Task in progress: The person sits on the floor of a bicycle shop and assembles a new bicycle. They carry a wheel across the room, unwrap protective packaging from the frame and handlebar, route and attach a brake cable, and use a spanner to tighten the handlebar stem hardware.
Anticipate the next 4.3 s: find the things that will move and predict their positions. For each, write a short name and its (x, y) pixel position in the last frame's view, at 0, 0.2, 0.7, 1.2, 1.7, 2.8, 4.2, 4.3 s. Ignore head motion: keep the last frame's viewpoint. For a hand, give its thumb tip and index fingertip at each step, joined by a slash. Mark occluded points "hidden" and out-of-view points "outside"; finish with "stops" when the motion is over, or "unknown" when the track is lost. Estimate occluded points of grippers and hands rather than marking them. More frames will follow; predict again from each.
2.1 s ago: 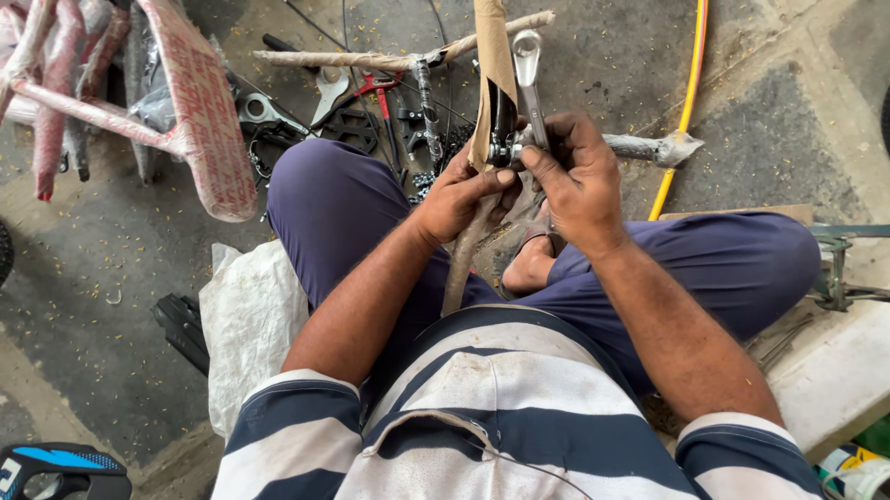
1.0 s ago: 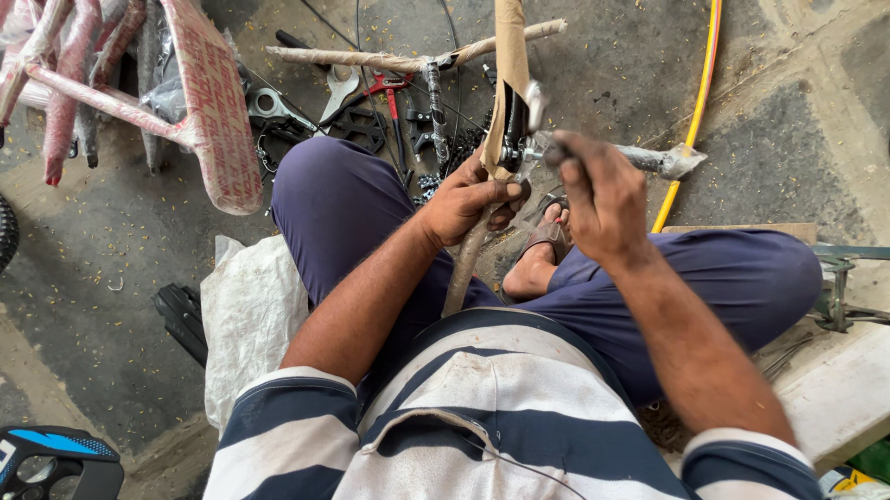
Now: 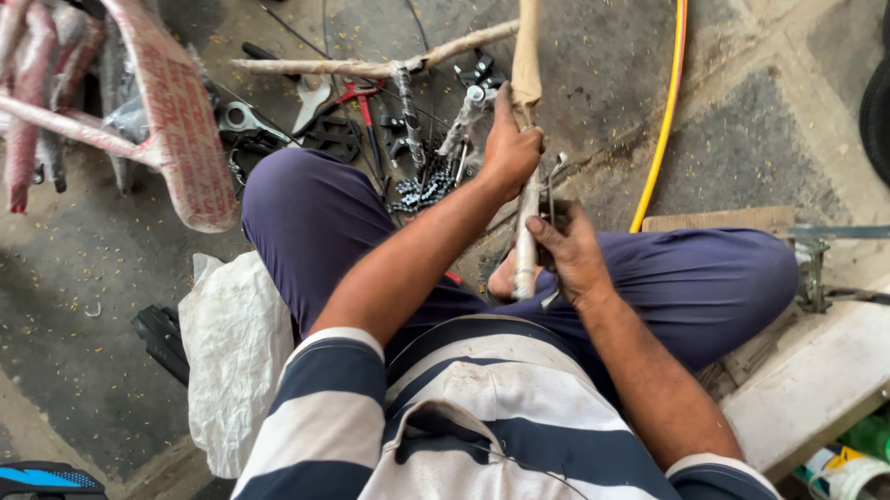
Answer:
paper-wrapped handlebar with stem: (526, 132) (532, 147) (538, 142) (574, 117) (550, 138) (543, 135) stops
short steel ring spanner: (551, 206) (579, 221) (607, 184) (666, 184) (660, 185) (571, 213) stops
left hand: (537, 132)/(502, 80) (542, 145)/(499, 107) (541, 151)/(511, 122) (552, 123)/(566, 67) (526, 143)/(535, 139) (445, 121)/(418, 105) (446, 126)/(414, 81) (503, 137)/(483, 91)
right hand: (533, 222)/(542, 202) (545, 241)/(563, 216) (595, 219)/(602, 195) (644, 192)/(642, 169) (640, 204)/(652, 184) (662, 197)/(668, 202) (642, 193)/(663, 193) (641, 199)/(660, 200)

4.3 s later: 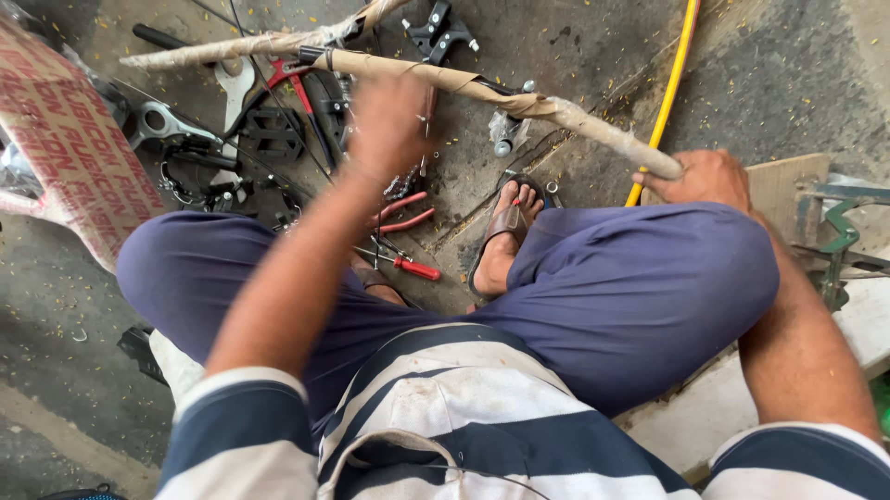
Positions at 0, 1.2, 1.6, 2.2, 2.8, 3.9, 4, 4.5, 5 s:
paper-wrapped handlebar with stem: (515, 100) (400, 151) (414, 171) (394, 158) (406, 150) (425, 151) (416, 148) (421, 144) (408, 145)
long steel ring spanner: hidden (757, 111) (542, 177) (443, 187) (463, 89) (456, 173) (453, 178) (481, 84) (447, 175)
left hand: (460, 128)/(429, 73) (421, 141)/(426, 146) (439, 204)/(431, 180) (412, 179)/(406, 153) (426, 169)/(409, 150) (433, 177)/(422, 154) (433, 177)/(423, 156) (433, 167)/(419, 146) (424, 166)/(410, 150)
right hand: (633, 180)/(658, 176) (748, 135)/(753, 130) (467, 223)/(478, 209) (401, 185)/(409, 182) (422, 163)/(437, 157) (424, 161)/(447, 171) (428, 165)/(444, 178) (437, 144)/(462, 137) (423, 159)/(444, 171)

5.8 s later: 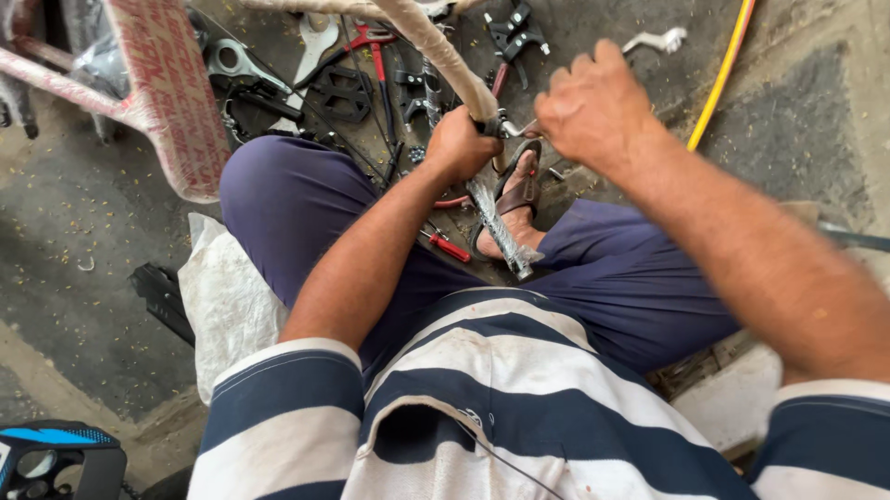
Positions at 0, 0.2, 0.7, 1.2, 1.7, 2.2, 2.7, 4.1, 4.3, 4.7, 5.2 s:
paper-wrapped handlebar with stem: (489, 122) (492, 127) (487, 138) (489, 123) (488, 133) (490, 144) (481, 124) (502, 129) (484, 116) (455, 97) (418, 62)
long steel ring spanner: (595, 76) (598, 81) (550, 159) (595, 140) (600, 98) (587, 134) (553, 154) (606, 157) (592, 187) (527, 197) (470, 220)
left hand: (499, 146)/(486, 126) (499, 153)/(490, 132) (496, 163)/(488, 141) (500, 143)/(489, 121) (497, 157)/(487, 135) (495, 167)/(491, 149) (501, 147)/(488, 123) (510, 155)/(505, 126) (509, 140)/(496, 119) (500, 108)/(485, 79) (455, 65)/(446, 53)
right hand: (547, 116)/(564, 116) (568, 112)/(587, 117) (521, 163)/(541, 161) (526, 156)/(538, 150) (533, 146)/(545, 144) (573, 161)/(606, 149) (506, 160)/(513, 139) (574, 176)/(607, 162) (567, 202)/(599, 192) (491, 168)/(493, 156) (550, 218)/(535, 194)

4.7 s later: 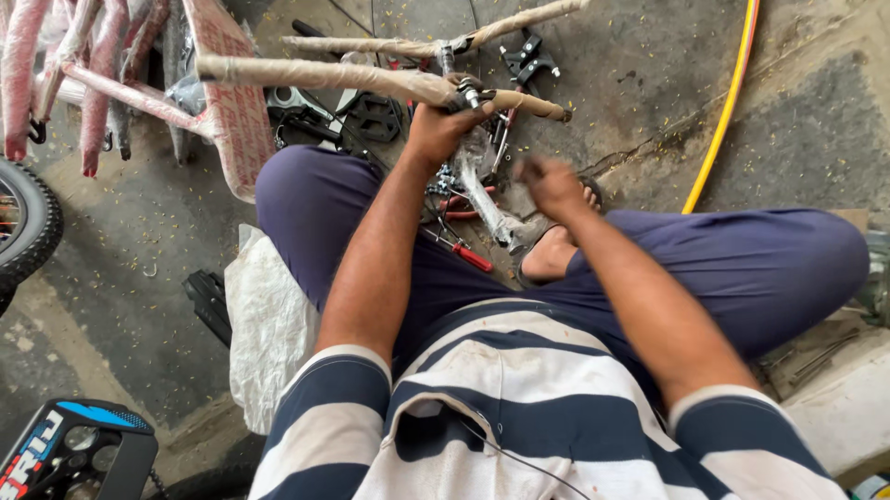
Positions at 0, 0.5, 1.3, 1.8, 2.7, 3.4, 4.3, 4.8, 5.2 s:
paper-wrapped handlebar with stem: (463, 96) (433, 74) (459, 101) (475, 141) (552, 103) (739, 171) (672, 210) (676, 89) (662, 67)
long steel ring spanner: (535, 187) (487, 216) stops
left hand: (503, 101)/(490, 80) (464, 73)/(458, 67) (484, 123)/(495, 91) (492, 175)/(521, 146) (576, 140)/(581, 101) (420, 171)/(400, 116) (542, 169)/(542, 142) (597, 116)/(629, 81) (568, 215)/(559, 154)
right hand: (502, 167)/(505, 159) (562, 214)/(546, 191) (626, 171)/(683, 135) (560, 211)/(565, 221) (597, 148)/(584, 140) (811, 191)/(723, 149) (647, 245)/(627, 194) (714, 104)/(651, 93) (679, 71)/(636, 72)

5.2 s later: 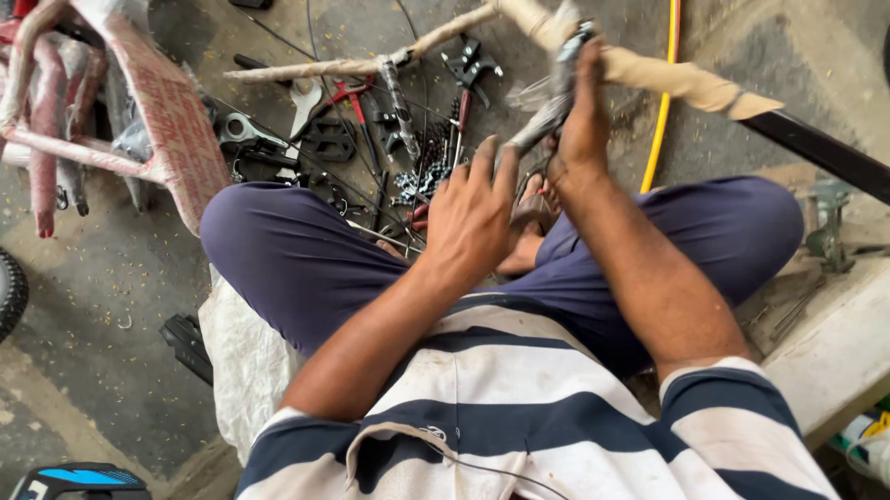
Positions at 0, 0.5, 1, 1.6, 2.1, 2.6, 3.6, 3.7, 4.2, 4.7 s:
paper-wrapped handlebar with stem: (581, 53) (551, 82) (555, 83) (563, 102) (563, 92) (554, 97) (546, 112) (545, 112) (555, 105) (586, 88)
left hand: (517, 206)/(498, 149) (485, 181)/(475, 156) (432, 157)/(423, 121) (472, 180)/(476, 185) (467, 152)/(470, 133) (522, 191)/(520, 180) (483, 127)/(478, 156) (471, 129)/(477, 152) (483, 124)/(477, 140) (493, 142)/(487, 128)
right hand: (598, 55)/(562, 60) (556, 73)/(547, 60) (569, 53)/(543, 75) (583, 89)/(559, 76) (589, 52)/(567, 70) (553, 70)/(560, 69) (534, 89)/(543, 87) (538, 88)/(546, 86) (554, 78)/(557, 80) (580, 65)/(583, 63)

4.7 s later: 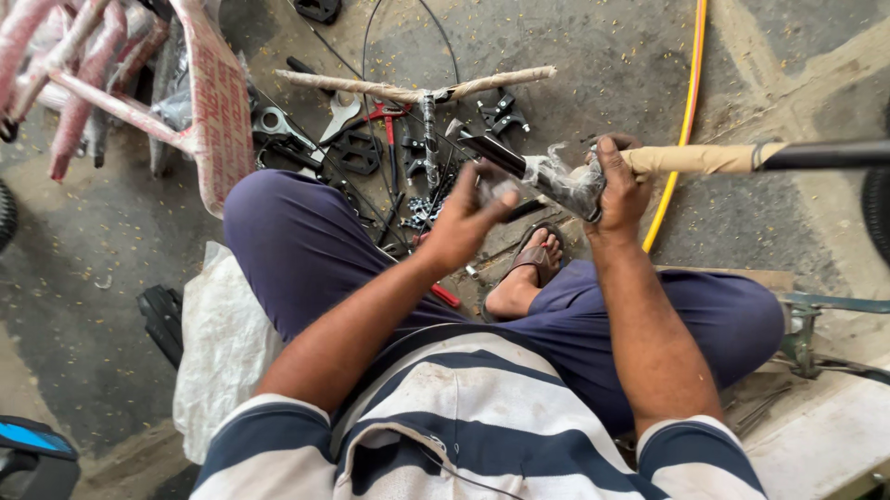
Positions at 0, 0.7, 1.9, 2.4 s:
paper-wrapped handlebar with stem: (606, 164) (593, 170) (556, 181) (492, 205)
left hand: (516, 192)/(512, 178) (493, 133)/(503, 136) (306, 246)/(315, 242) (352, 225)/(397, 210)
right hand: (604, 143)/(607, 142) (599, 144)/(599, 146) (553, 189)/(567, 154) (399, 254)/(374, 234)

